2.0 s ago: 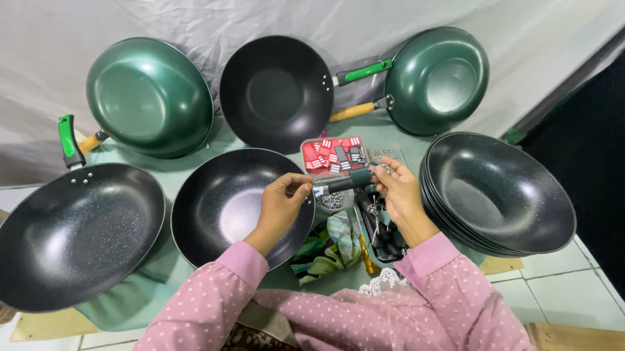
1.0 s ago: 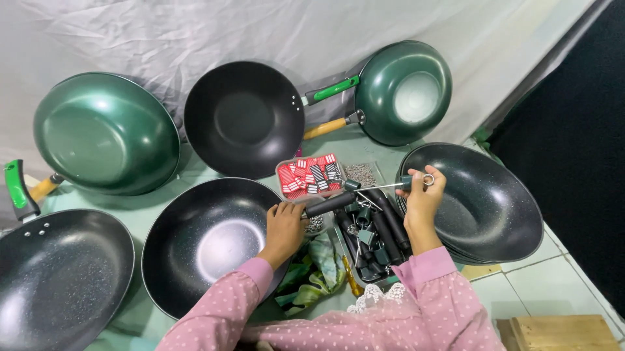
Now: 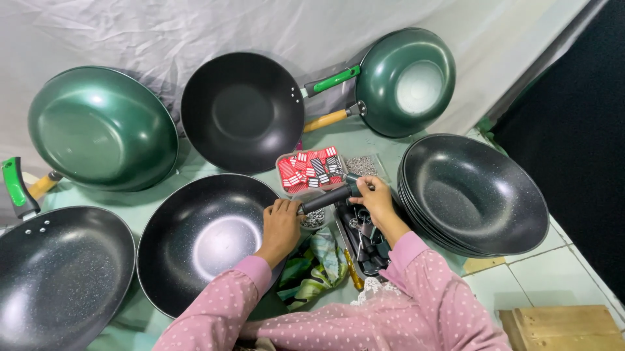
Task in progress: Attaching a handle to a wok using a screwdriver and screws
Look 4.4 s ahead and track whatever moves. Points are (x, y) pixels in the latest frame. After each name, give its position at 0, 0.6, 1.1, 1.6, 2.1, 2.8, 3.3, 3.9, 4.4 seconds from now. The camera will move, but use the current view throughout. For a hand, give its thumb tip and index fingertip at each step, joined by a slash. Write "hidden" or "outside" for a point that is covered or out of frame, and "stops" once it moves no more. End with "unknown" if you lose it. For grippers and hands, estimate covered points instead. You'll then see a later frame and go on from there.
right hand: (361, 178)/(361, 176) (356, 202)/(354, 184) (353, 202)/(349, 186) stops

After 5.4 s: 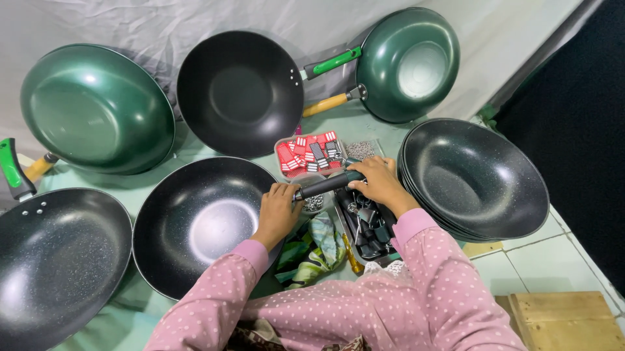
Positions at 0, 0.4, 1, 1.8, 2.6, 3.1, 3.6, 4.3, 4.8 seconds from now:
right hand: (350, 185)/(349, 169) (351, 185)/(351, 169) (351, 184)/(351, 169) (369, 169)/(363, 166) (370, 169)/(363, 167) (368, 166)/(366, 164) (368, 165)/(366, 165) (366, 178)/(365, 161) (364, 166)/(363, 169)

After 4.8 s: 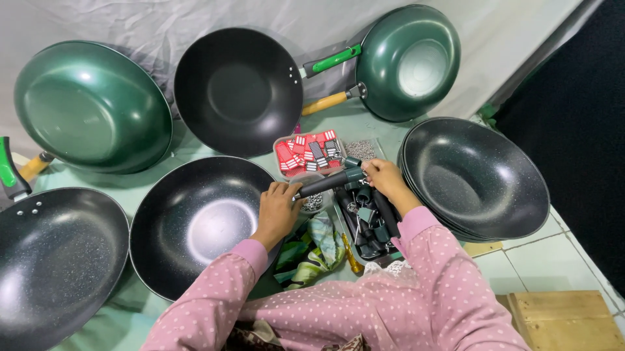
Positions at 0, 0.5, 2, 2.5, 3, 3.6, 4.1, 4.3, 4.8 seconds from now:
right hand: (363, 163)/(362, 167) (365, 171)/(364, 161) (367, 173)/(360, 152) (365, 166)/(359, 162) (367, 162)/(361, 162) (367, 166)/(359, 159) (364, 167)/(360, 166) (363, 168)/(360, 168) (364, 172)/(363, 160)

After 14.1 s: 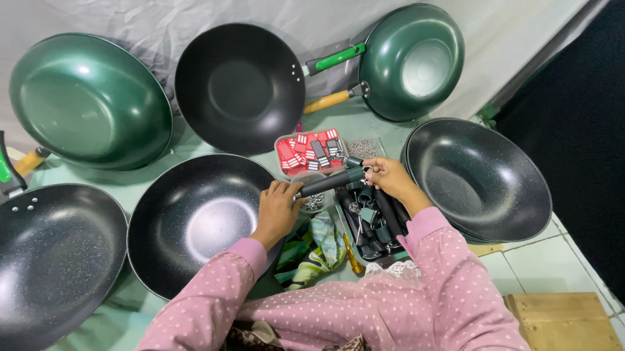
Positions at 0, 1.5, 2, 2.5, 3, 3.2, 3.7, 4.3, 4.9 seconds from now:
right hand: (367, 175)/(364, 163) (367, 176)/(364, 165) (366, 168)/(363, 168) (366, 164)/(365, 163) (369, 175)/(364, 163) (366, 172)/(361, 162) (363, 164)/(362, 168) (363, 163)/(364, 174) (367, 138)/(366, 137)

